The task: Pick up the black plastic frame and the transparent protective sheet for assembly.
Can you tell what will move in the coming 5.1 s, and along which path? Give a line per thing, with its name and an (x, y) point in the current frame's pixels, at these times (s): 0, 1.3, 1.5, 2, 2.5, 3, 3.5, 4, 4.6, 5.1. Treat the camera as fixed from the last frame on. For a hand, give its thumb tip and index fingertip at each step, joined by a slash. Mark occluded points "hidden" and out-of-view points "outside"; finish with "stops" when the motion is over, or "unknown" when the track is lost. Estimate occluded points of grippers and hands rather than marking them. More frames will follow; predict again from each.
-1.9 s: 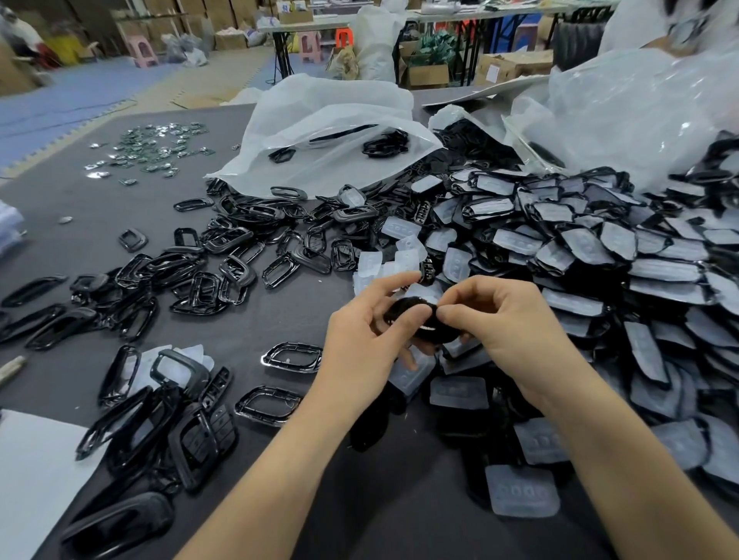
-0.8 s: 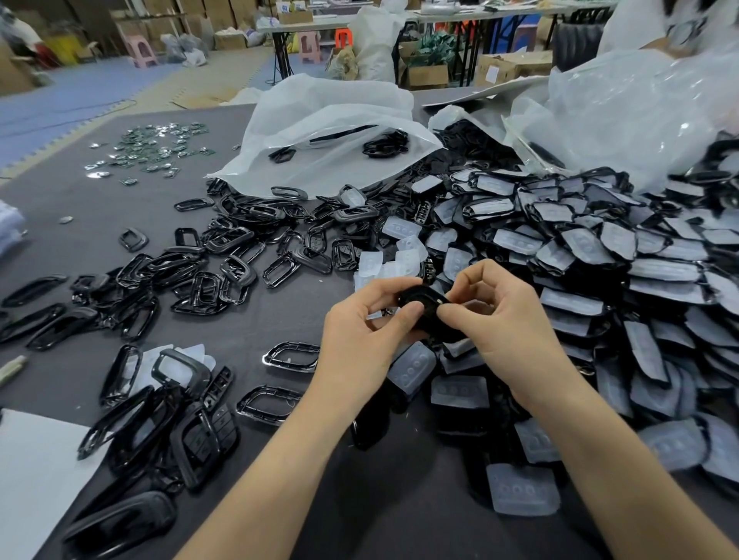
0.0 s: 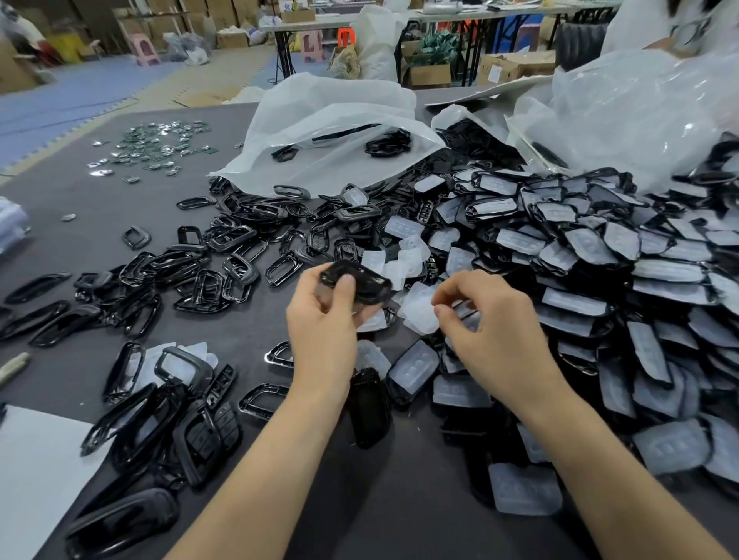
black plastic key fob frame with buttons: (357, 282) (398, 304) (400, 308) (404, 303) (406, 304) (411, 302) (412, 303) (413, 303) (428, 310) (431, 311)
transparent protective sheet: hidden (465, 280) (455, 275) (458, 276) (473, 273) (477, 281) (463, 294) (435, 306) (434, 311) (436, 313)
left hand: (346, 277)/(351, 271) (394, 291)/(402, 291) (397, 291)/(407, 302) (400, 301)/(410, 289) (401, 300)/(413, 289) (406, 303)/(417, 283) (409, 305)/(420, 281) (414, 307)/(423, 276) (426, 324)/(443, 286) (428, 325)/(445, 290)
right hand: (435, 306)/(432, 307) (457, 269)/(467, 267) (460, 273)/(468, 272) (469, 268)/(469, 269) (455, 282)/(467, 262) (449, 277)/(471, 280) (460, 265)/(448, 277) (434, 290)/(438, 286) (431, 293)/(440, 293) (431, 292)/(442, 291)

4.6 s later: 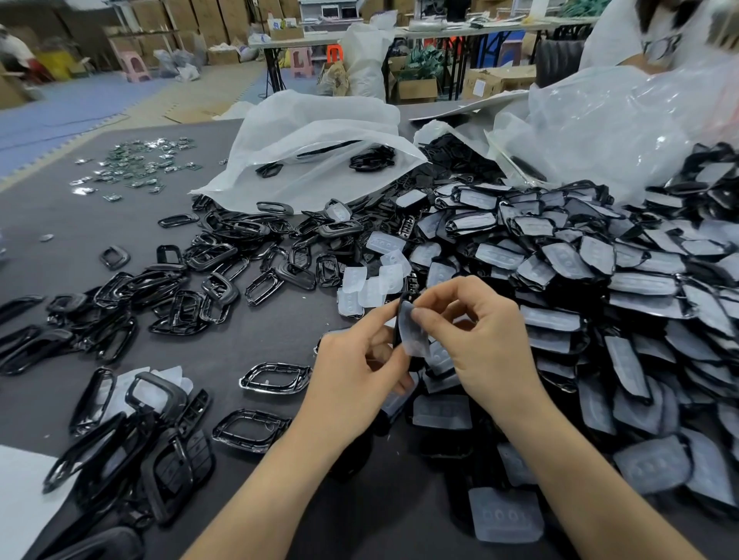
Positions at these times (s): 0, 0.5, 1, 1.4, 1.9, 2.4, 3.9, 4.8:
left hand: (405, 341)/(421, 303) (407, 343)/(422, 307) (411, 345)/(426, 318) (401, 336)/(428, 315) (400, 327)/(419, 299) (384, 312)/(401, 339) (385, 311)/(404, 314) (402, 321)/(413, 295)
right hand: (410, 311)/(417, 311) (409, 309)/(418, 309) (408, 312)/(421, 313) (407, 312)/(423, 311) (416, 314)/(427, 301) (410, 321)/(404, 317) (413, 315)/(412, 333) (424, 319)/(429, 335)

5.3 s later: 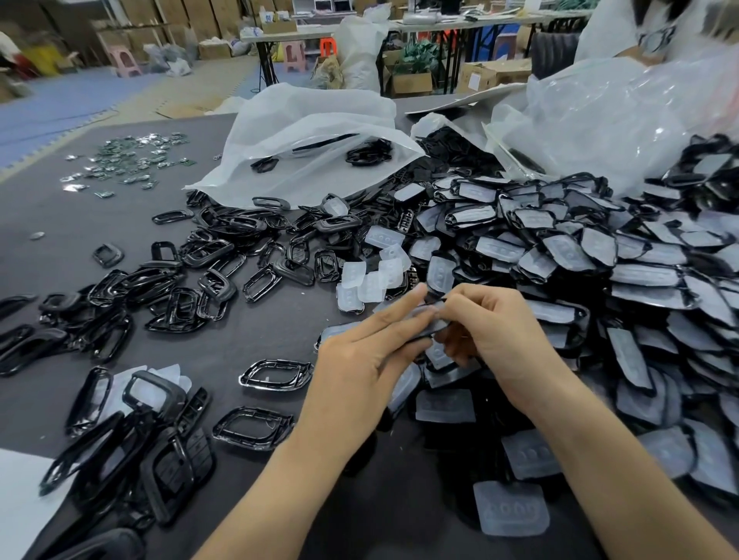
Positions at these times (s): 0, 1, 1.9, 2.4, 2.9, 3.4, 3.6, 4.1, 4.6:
black plastic key fob frame with buttons: (425, 320) (411, 321) (410, 324) (434, 314) (421, 307) (626, 228) (658, 252) hidden hidden
transparent protective sheet: (425, 320) (411, 322) (410, 325) (438, 314) hidden hidden hidden hidden hidden
black key fob frame covered with film: (344, 335) (344, 335) (344, 335) (344, 335) (344, 335) (344, 335) (344, 335) (357, 321) (383, 323)
left hand: (421, 336)/(429, 301) (391, 309)/(386, 297) (384, 313)/(408, 303) (417, 327)/(439, 302) (395, 311)/(425, 301) (341, 304)/(326, 255) (360, 330)/(362, 296) (365, 317)/(372, 289) (399, 319)/(390, 291)
right hand: (437, 308)/(443, 327) (424, 308)/(424, 318) (417, 303)/(417, 316) (435, 297)/(437, 302) (447, 285)/(464, 307) (608, 217)/(604, 210) (645, 245)/(646, 235) (507, 250)/(506, 241) (396, 340)/(395, 312)

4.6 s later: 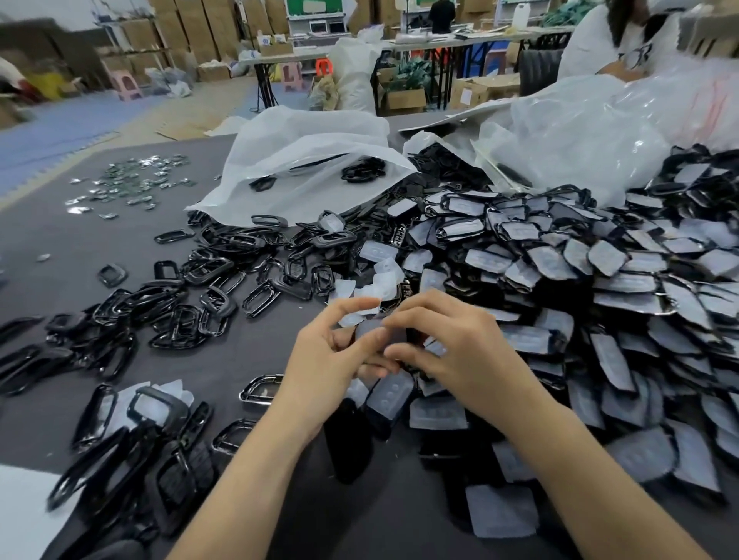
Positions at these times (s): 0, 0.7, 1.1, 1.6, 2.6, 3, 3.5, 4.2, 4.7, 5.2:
black key fob frame covered with film: (376, 335) (491, 309) (494, 314) (494, 314) (494, 314) hidden hidden hidden hidden hidden
glossy black open plastic frame: (266, 390) (307, 350) (324, 334) (339, 317) (363, 324) (368, 336) (365, 323) (365, 330) (369, 323) (380, 335)
black button insert: hidden hidden hidden hidden hidden (405, 316) (400, 319) (393, 318) (434, 286) (413, 329)
left hand: (392, 330)/(383, 304) (286, 365)/(299, 325) (308, 329)/(333, 315) (334, 308)/(340, 297) (362, 322)/(365, 300) (377, 335)/(396, 314) (383, 326)/(392, 329) (368, 313)/(391, 320) (366, 333)/(377, 306) (373, 328)/(382, 309)
right hand: (389, 350)/(388, 324) (489, 300)/(506, 296) (483, 282)/(497, 275) (382, 379)/(402, 367) (403, 381)/(407, 390) (424, 307)/(422, 306) (423, 315)/(413, 318) (417, 322)/(405, 310) (449, 283)/(446, 283) (420, 311)/(410, 296)

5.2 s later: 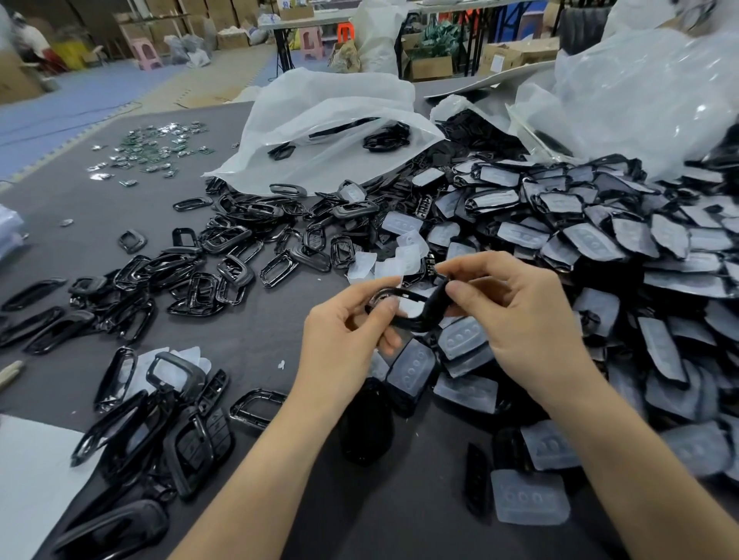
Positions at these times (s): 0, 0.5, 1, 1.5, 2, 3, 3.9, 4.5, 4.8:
glossy black open plastic frame: (403, 307) (406, 303) (419, 319) (425, 326) (424, 321) (431, 313) (438, 300) (423, 312) (348, 281)
black button insert: (436, 304) (425, 309) (427, 320) (430, 326) (428, 324) (435, 314) (440, 301) (425, 312) (348, 280)
left hand: (393, 302)/(403, 282) (398, 290)/(411, 283) (413, 307)/(430, 299) (416, 307)/(434, 302) (415, 309)/(416, 294) (415, 310)/(429, 291) (427, 315)/(431, 299) (426, 317)/(427, 301) (349, 282)/(338, 262)
right hand: (444, 285)/(435, 268) (425, 301)/(426, 292) (422, 301)/(424, 295) (418, 297)/(425, 292) (416, 300)/(425, 277) (427, 291)/(431, 277) (430, 281)/(437, 266) (417, 298)/(422, 291) (476, 265)/(473, 270)

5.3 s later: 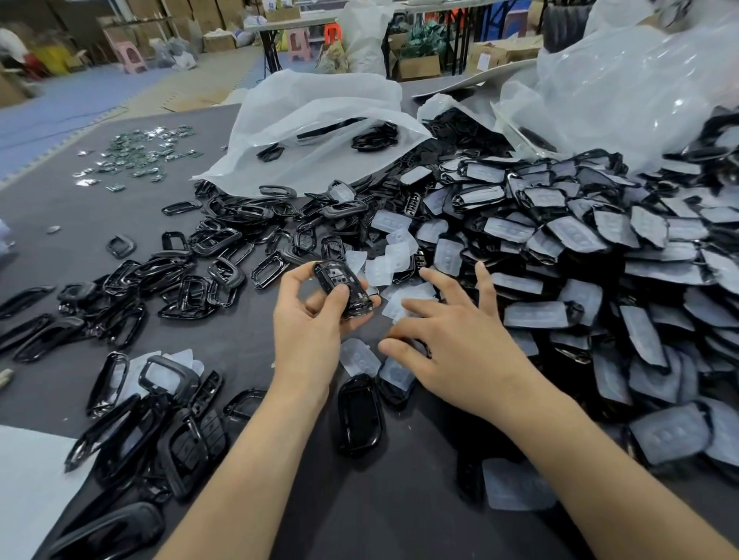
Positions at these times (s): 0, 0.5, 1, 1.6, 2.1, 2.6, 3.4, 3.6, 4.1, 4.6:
glossy black open plastic frame: (343, 289) (349, 290) (362, 291) (381, 298) (382, 300) (382, 299) (397, 302) (403, 305) (414, 310) (420, 318)
black button insert: (343, 286) (349, 287) (364, 289) (382, 296) (383, 297) (383, 296) hidden hidden hidden hidden
transparent protective sheet: (405, 303) (405, 303) (415, 293) (422, 281) (427, 281) (443, 296) (407, 311) (409, 310) (415, 311) (419, 321)
left hand: (342, 282)/(328, 262) (349, 284)/(338, 265) (364, 287)/(360, 263) (382, 296)/(381, 271) (382, 297)/(381, 274) (383, 298)/(381, 274) (413, 301)/(414, 278) (410, 305)/(416, 280) (419, 309)/(422, 280) (420, 319)/(439, 278)
right hand: (375, 335)/(378, 332) (375, 351)/(394, 333) (427, 281)/(409, 270) (429, 273)/(430, 266) (433, 270)/(440, 258) (410, 295)/(412, 286) (407, 293)/(411, 290) (410, 290)/(418, 288) (412, 290)/(431, 291) (416, 305)/(425, 295)

